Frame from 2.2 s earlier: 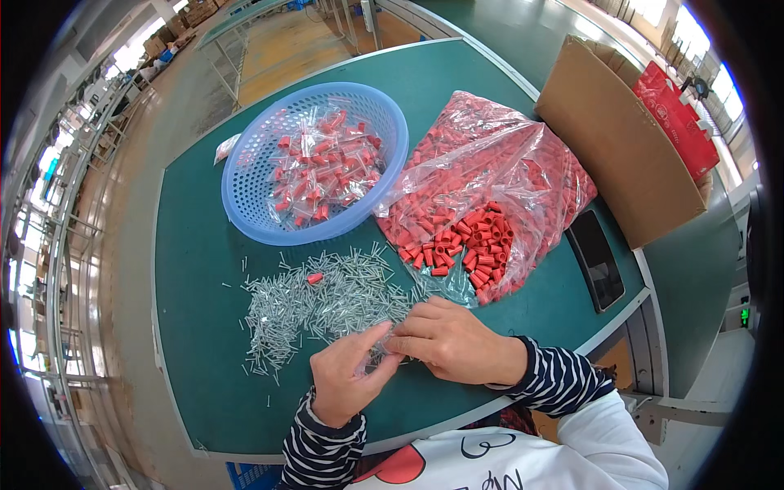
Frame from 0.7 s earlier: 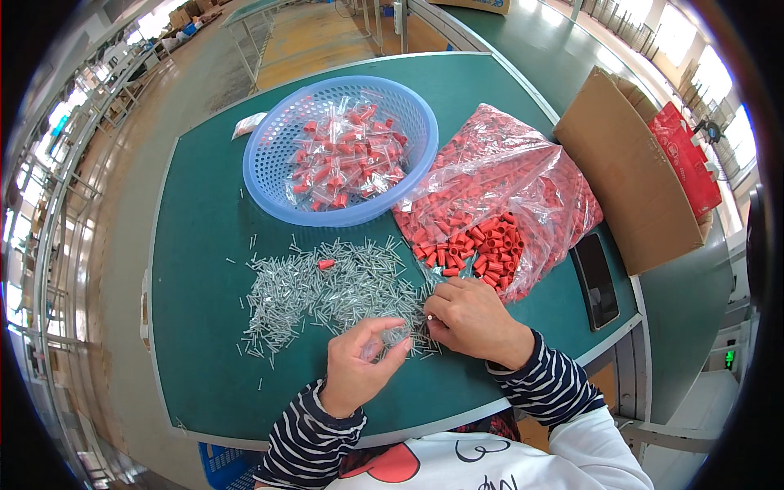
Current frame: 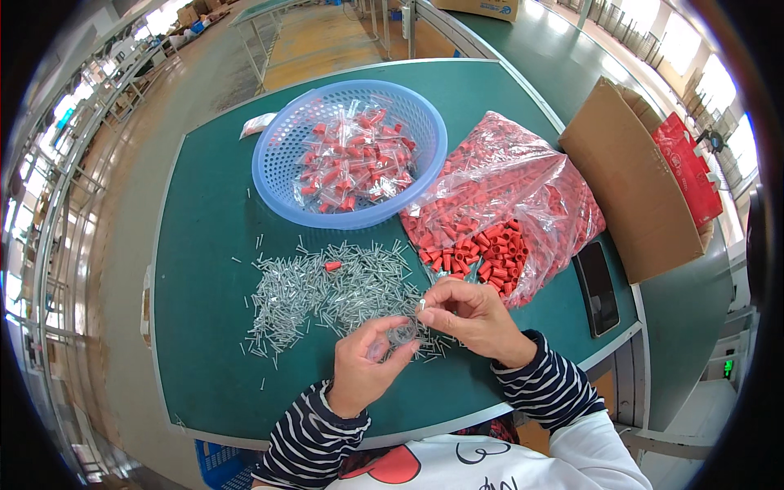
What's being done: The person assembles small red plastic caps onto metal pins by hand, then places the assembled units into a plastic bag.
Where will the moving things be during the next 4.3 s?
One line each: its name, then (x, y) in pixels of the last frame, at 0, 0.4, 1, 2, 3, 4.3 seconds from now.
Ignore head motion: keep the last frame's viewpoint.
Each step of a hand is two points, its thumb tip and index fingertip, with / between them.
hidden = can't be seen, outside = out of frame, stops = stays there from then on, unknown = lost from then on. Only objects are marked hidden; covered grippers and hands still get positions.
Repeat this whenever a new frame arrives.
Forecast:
small clear zip bag: (398, 337) (396, 339) (392, 334) (380, 340) (328, 340) (412, 343)
pinch of metal pins: (421, 305) (408, 322) (395, 335) (381, 341) (331, 343) hidden
left hand: (415, 347)/(404, 320) (416, 347)/(403, 323) (405, 344)/(397, 318) (393, 353)/(384, 323) (289, 339)/(309, 317) (426, 353)/(418, 327)
right hand: (422, 318)/(418, 313) (411, 334)/(406, 323) (431, 324)/(419, 305) (431, 318)/(433, 309) (430, 314)/(432, 306) (477, 276)/(478, 267)

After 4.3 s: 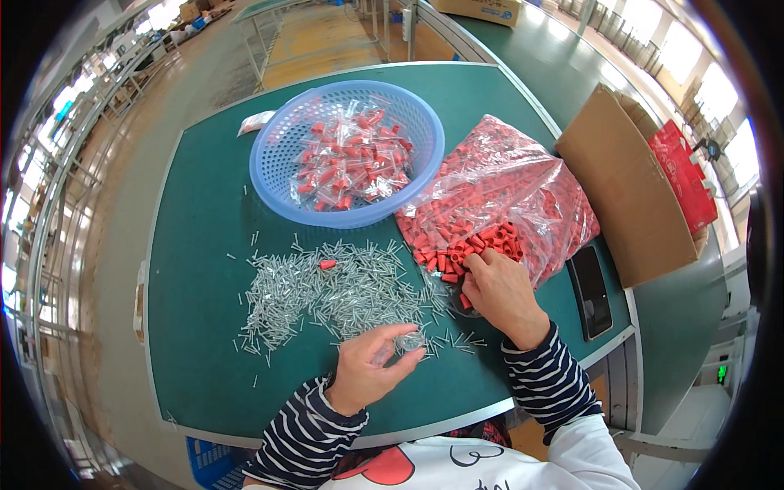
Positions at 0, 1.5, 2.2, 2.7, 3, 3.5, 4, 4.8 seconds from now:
left hand: (419, 353)/(412, 327) (426, 351)/(414, 321) (426, 355)/(401, 351) (400, 341)/(396, 331) (403, 342)/(399, 335) (403, 335)/(400, 326) (377, 326)/(393, 294) (376, 326)/(396, 305)
right hand: (471, 278)/(472, 269) (424, 349)/(404, 327) (424, 347)/(411, 336) (421, 328)/(418, 325) (417, 333)/(416, 331) (412, 331)/(410, 330) (396, 342)/(386, 328) (402, 332)/(402, 325)

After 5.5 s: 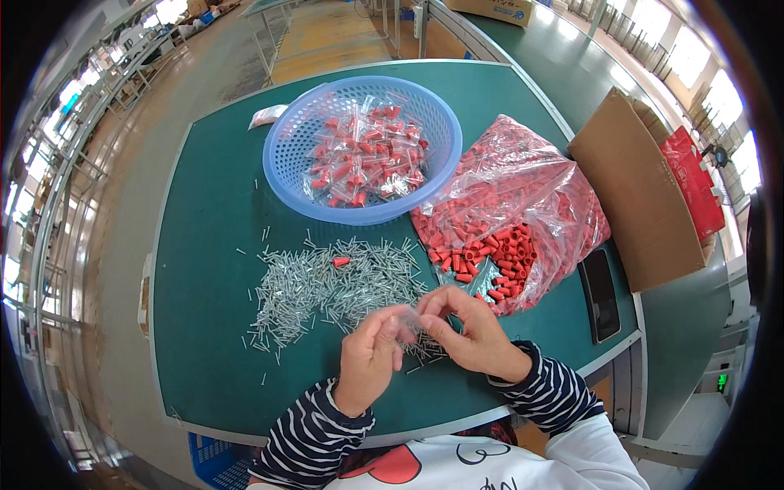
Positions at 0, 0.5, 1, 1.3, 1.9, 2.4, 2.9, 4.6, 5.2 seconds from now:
small clear zip bag: (409, 323) (420, 342) (407, 325) (416, 328) (391, 323) (401, 329) (407, 326) (399, 336) (383, 328)
left hand: (394, 320)/(406, 306) (413, 337)/(410, 316) (396, 327)/(396, 324) (413, 336)/(411, 328) (400, 337)/(391, 341) (408, 343)/(395, 348) (408, 339)/(405, 333) (405, 343)/(396, 312) (401, 335)/(381, 310)
right hand: (423, 326)/(426, 320) (426, 327)/(422, 320) (420, 331)/(414, 321) (423, 323)/(416, 317) (423, 319)/(419, 298) (419, 338)/(414, 332) (420, 340)/(423, 332) (410, 353)/(413, 338) (452, 305)/(453, 287)

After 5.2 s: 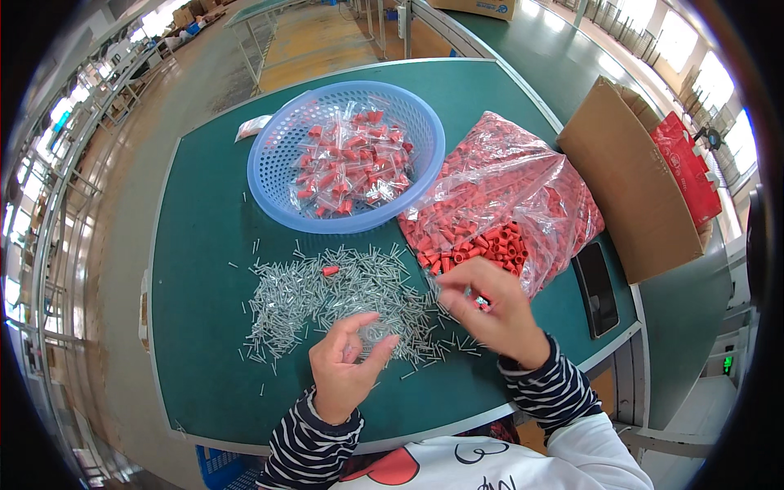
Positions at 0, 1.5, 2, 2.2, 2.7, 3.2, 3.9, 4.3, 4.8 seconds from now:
small clear zip bag: (375, 336) (412, 347) (402, 348) (403, 344) (407, 347) (409, 346) (410, 349) (402, 345) (403, 344)
red plastic cap: hidden hidden hidden hidden hidden (441, 295) (414, 354) (406, 343) (407, 340)
pinch of metal pins: hidden (429, 331) (407, 344) (402, 347) hidden hidden hidden hidden hidden
left hand: (393, 342)/(372, 317) (425, 360)/(412, 332) (422, 355)/(410, 329) (421, 353)/(406, 329) (423, 358)/(411, 332) (421, 356)/(409, 330) (426, 360)/(412, 328) (419, 353)/(405, 326) (417, 352)/(403, 323)
right hand: (441, 310)/(442, 291) (432, 340)/(432, 327) (423, 349)/(415, 338) (425, 351)/(413, 333) (454, 282)/(447, 267) (448, 306)/(436, 286) (423, 337)/(401, 322) (432, 355)/(414, 345) (417, 373)/(409, 335)

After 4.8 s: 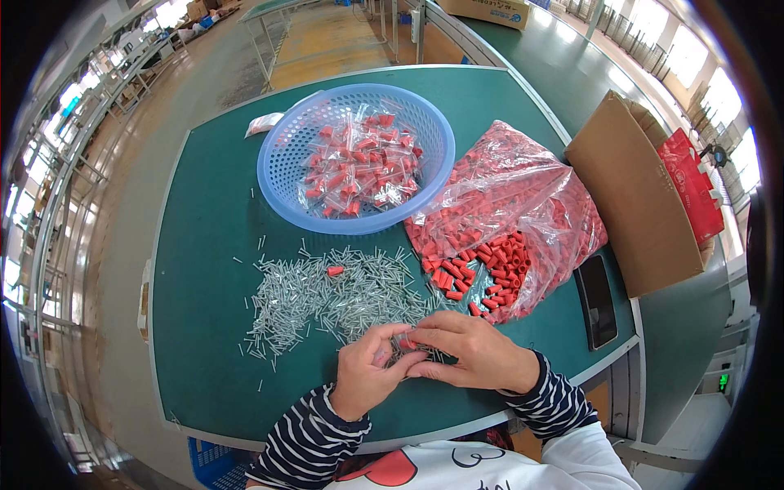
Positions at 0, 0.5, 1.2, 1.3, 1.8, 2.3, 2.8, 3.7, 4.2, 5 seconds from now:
small clear zip bag: (404, 347) (405, 336) (415, 346) (414, 345) (411, 345) (420, 352) (389, 162) hidden hidden hidden
red plastic cap: (408, 343) (415, 325) hidden hidden hidden hidden hidden hidden hidden hidden
left hand: (417, 355)/(405, 326) (403, 355)/(401, 322) (404, 356)/(404, 342) (403, 351)/(399, 341) (404, 351)/(401, 344) (414, 354)/(406, 348) (360, 328)/(377, 310) (392, 339)/(395, 334) (387, 333)/(388, 333) (394, 340)/(396, 327)
right hand: (417, 376)/(410, 338) (425, 356)/(430, 333) (425, 350)/(423, 339) (425, 348)/(423, 337) (428, 344)/(426, 336) (422, 350)/(418, 346) (447, 215)/(437, 205) (413, 327)/(406, 315) (408, 333)/(399, 333) (404, 350)/(405, 346)

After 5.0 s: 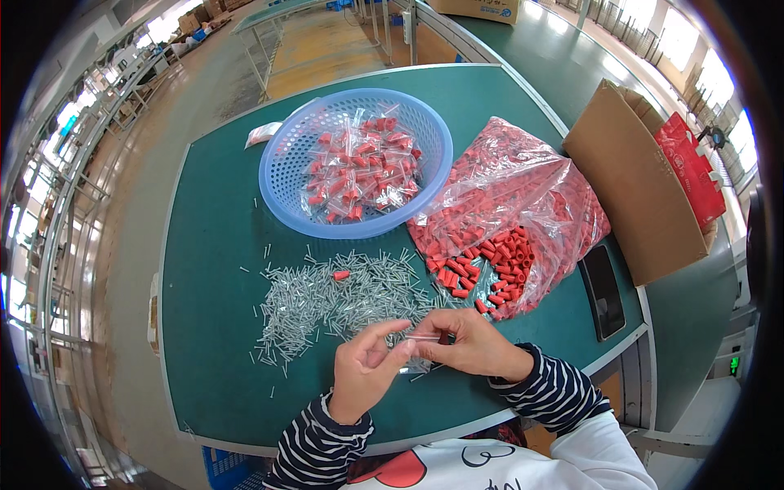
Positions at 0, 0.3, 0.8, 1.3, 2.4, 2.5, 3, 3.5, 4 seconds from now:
small clear zip bag: (420, 349) (417, 349) (398, 335) (407, 339) (394, 333) (399, 339) (401, 337) (398, 348) (398, 343)
left hand: (402, 341)/(404, 328) (401, 341)/(401, 329) (403, 349)/(390, 352) (413, 354)/(401, 357) (395, 349)/(392, 351) (394, 342)/(389, 345) (413, 352)/(397, 320) (416, 361)/(406, 331) (413, 352)/(398, 328)
right hand: (413, 350)/(414, 346) (421, 336)/(419, 335) (421, 344)/(415, 336) (420, 350)/(418, 343) (414, 361)/(406, 346) (414, 363)/(408, 349) (429, 348)/(420, 338) (433, 354)/(419, 348) (454, 336)/(456, 327)

